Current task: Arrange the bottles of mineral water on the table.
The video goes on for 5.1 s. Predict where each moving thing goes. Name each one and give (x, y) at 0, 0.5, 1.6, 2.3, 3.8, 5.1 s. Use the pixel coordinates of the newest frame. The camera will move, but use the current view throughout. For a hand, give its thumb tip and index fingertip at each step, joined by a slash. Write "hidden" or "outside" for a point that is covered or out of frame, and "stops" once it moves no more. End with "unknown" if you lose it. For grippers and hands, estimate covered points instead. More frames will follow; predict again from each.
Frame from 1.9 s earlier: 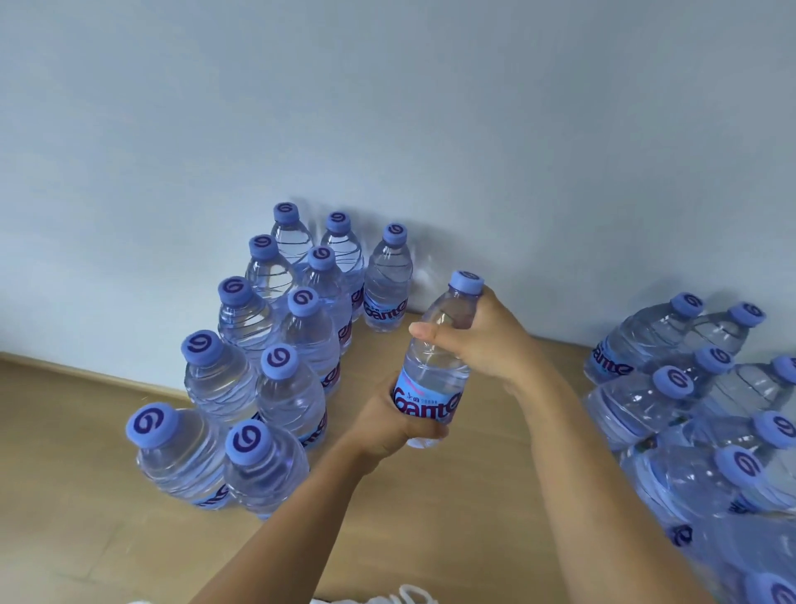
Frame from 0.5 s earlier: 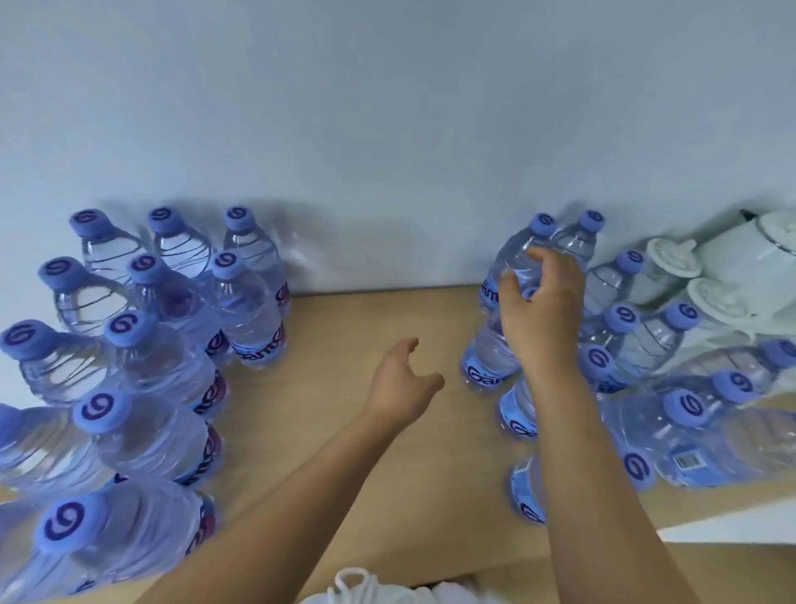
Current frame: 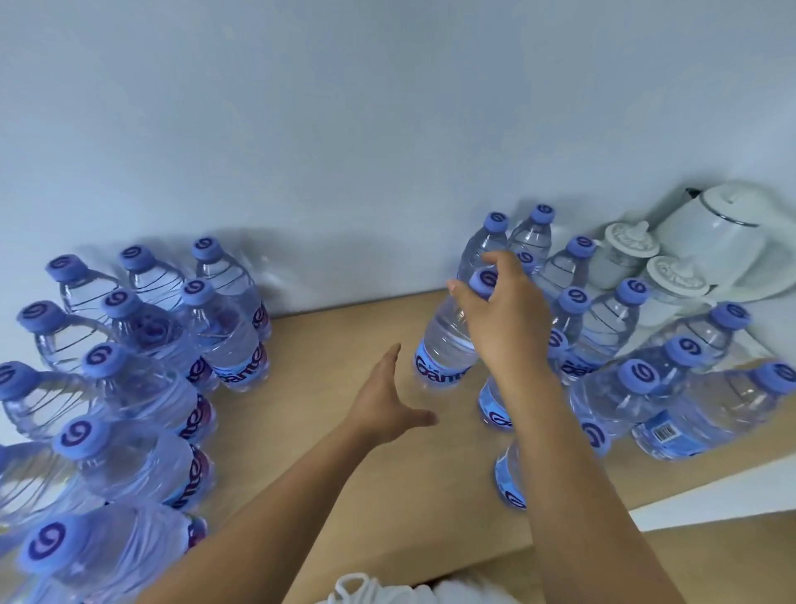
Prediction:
blue-capped water bottle: (453, 334) (358, 355) (209, 387) (218, 377) stops
blue-capped water bottle: (504, 396) (504, 396) (504, 396) (512, 384) (232, 450) (219, 444)
blue-capped water bottle: (516, 473) (516, 473) (516, 473) (516, 473) (516, 473) (560, 484)
left hand: (438, 416)/(399, 344) (378, 447)/(349, 408) (281, 446)/(231, 432) (472, 438)/(443, 390) (288, 520)/(257, 482) (531, 533)/(528, 444)
right hand: (453, 272)/(484, 250) (326, 306)/(367, 284) (173, 405)/(209, 345) (511, 343)/(537, 317) (206, 487)/(219, 405) (502, 418)/(509, 390)

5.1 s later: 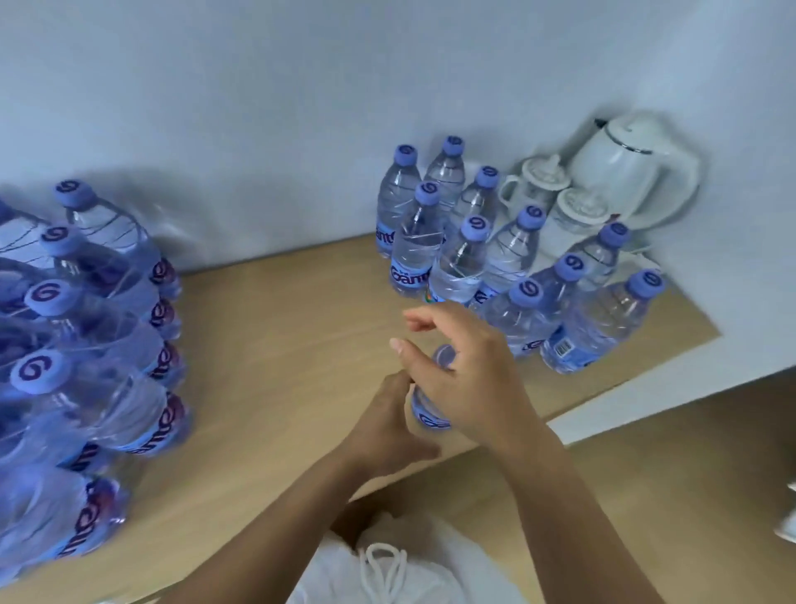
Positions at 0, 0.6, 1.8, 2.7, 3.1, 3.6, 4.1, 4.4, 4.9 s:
blue-capped water bottle: (435, 389) (426, 397) (113, 479) stops
blue-capped water bottle: (512, 320) (512, 320) (512, 320) (512, 320) (491, 324) (443, 314) (329, 312) (310, 291) (235, 259)
left hand: (440, 446)/(440, 369) (432, 481)/(401, 415) (170, 565)/(144, 500) (433, 444)/(416, 409) (474, 386)/(434, 341) (457, 400)/(457, 373) (341, 398)/(363, 369) (343, 355)/(332, 339) (277, 311)/(246, 299)
right hand: (392, 338)/(401, 313) (423, 315)/(440, 322) (75, 532)/(104, 450) (472, 365)/(512, 345) (472, 325)/(521, 289) (436, 270)/(432, 260) (292, 263)/(298, 238) (254, 249)/(289, 221) (199, 246)/(228, 230)

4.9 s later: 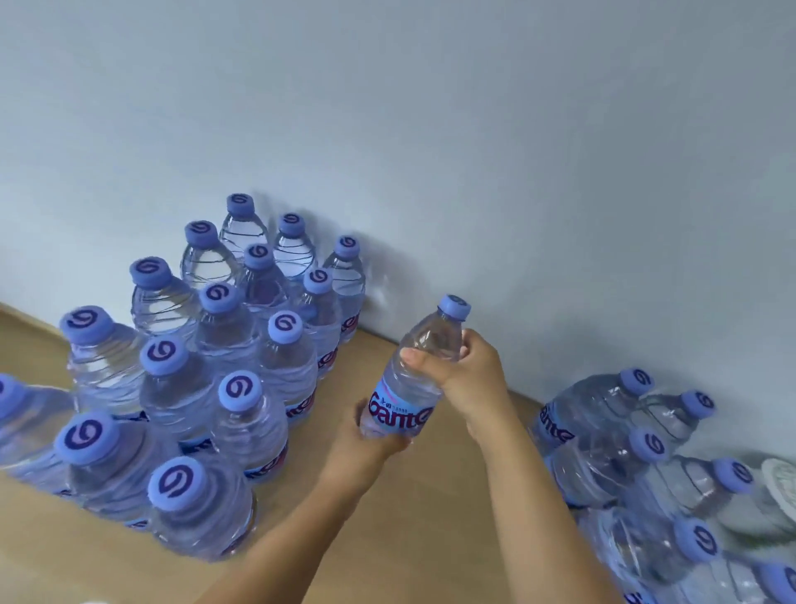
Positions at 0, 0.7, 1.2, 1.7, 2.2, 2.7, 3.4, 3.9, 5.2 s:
blue-capped water bottle: (414, 370) (381, 309) (389, 299) stops
blue-capped water bottle: (601, 463) (601, 463) (601, 463) (574, 462) (580, 437) (492, 391) (380, 347) (362, 345) (367, 337)
left hand: (416, 441)/(397, 408) (388, 381)/(361, 354) (447, 390)/(449, 383) (539, 451)/(531, 413) (529, 521)/(513, 421) (475, 504)/(459, 423) (380, 447)/(358, 393) (362, 419)/(356, 395) (576, 602)/(556, 493)
right hand: (402, 352)/(427, 344) (362, 312)/(404, 284) (413, 339)/(438, 316) (617, 425)/(643, 407) (635, 376)/(678, 361) (514, 336)/(547, 341) (356, 332)/(394, 317) (335, 345)/(379, 313) (666, 507)/(695, 518)

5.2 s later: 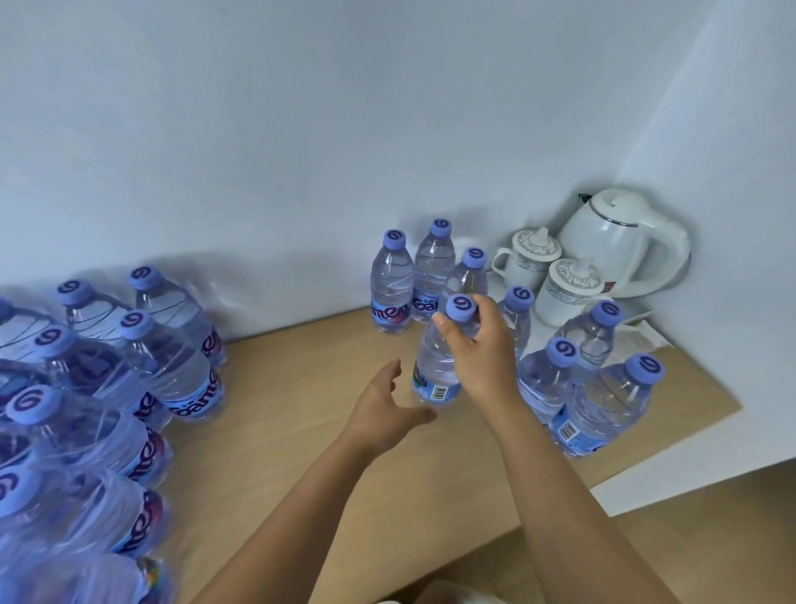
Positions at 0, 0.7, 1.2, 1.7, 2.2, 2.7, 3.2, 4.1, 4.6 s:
blue-capped water bottle: (444, 351) (334, 351) (242, 377) (163, 417) (167, 415) (171, 408) stops
blue-capped water bottle: (545, 377) (545, 377) (545, 377) (545, 377) (545, 377) (545, 377) (522, 387) (359, 363) (208, 456)
left hand: (435, 410)/(396, 355) (342, 459)/(312, 380) (280, 456)/(233, 409) (245, 468)/(192, 452) (233, 470)/(192, 452) (330, 443)/(312, 426) (516, 429)/(507, 395) (377, 485)/(348, 431) (255, 545)/(211, 501)
right hand: (434, 309)/(452, 302) (354, 299)/(334, 288) (218, 360)/(227, 324) (137, 445)/(142, 383) (148, 442)/(169, 377) (284, 375)/(294, 363) (549, 356)/(578, 330) (313, 332)/(351, 298) (121, 499)/(173, 411)

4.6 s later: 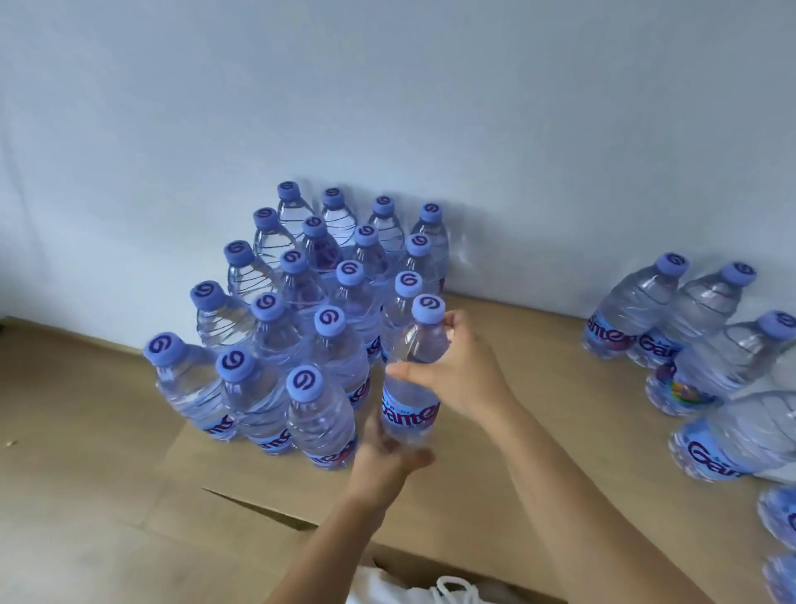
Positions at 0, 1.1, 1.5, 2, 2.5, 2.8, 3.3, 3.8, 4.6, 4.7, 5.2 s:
blue-capped water bottle: (415, 371) (397, 371) stops
blue-capped water bottle: outside outside outside outside (665, 449) (556, 422) (413, 437) (399, 436) (398, 424) (398, 423) (391, 427)
left hand: (435, 460)/(407, 405) (512, 467)/(494, 433) (785, 593)/(767, 535) outside/(781, 520) outside/(723, 578) (580, 600)/(578, 506) outside/(408, 539) (380, 548)/(366, 473) (362, 529)/(372, 460) (362, 531)/(374, 463) (368, 529)/(373, 466)
right hand: (384, 367)/(427, 324) (504, 372)/(523, 337) outside outside (757, 420)/(771, 373) (624, 407)/(610, 347) (358, 427)/(403, 388) (340, 460)/(401, 405) (350, 447)/(400, 398) (357, 450)/(399, 395) (362, 454)/(404, 406)

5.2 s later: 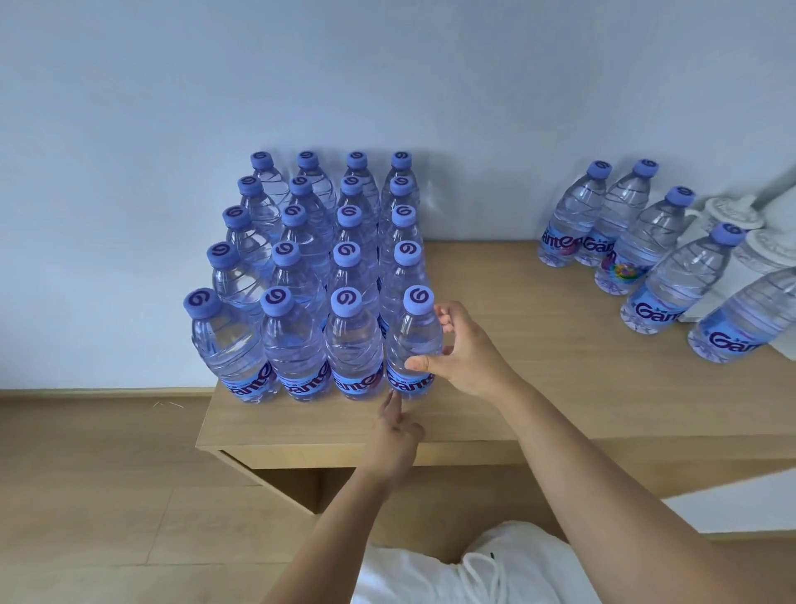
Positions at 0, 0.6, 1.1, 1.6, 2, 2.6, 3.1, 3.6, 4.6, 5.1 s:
blue-capped water bottle: (744, 320) (744, 320) (727, 320) (683, 312) (570, 286) (458, 230) (436, 220) (439, 207) (443, 199) (443, 199)
blue-capped water bottle: (572, 214) (572, 214) (572, 214) (572, 214) (572, 214) (572, 214) (572, 214) (572, 214) (574, 208) (519, 222)
left hand: (416, 429)/(403, 385) (579, 383)/(562, 358) (718, 348)/(693, 322) (754, 362)/(706, 333) (617, 333)/(585, 312) (475, 277)/(464, 252) (459, 269)/(430, 259) (465, 254)/(441, 244) (566, 255)/(518, 229) (552, 255)/(517, 238)
right hand: (402, 361)/(426, 314) (688, 324)/(701, 317) (758, 302)/outside (736, 238)/(717, 257) (612, 229)/(595, 225) (454, 216)/(459, 195) (431, 218)/(436, 190) (433, 207)/(456, 176) (591, 165)/(592, 165) (516, 171)/(520, 178)

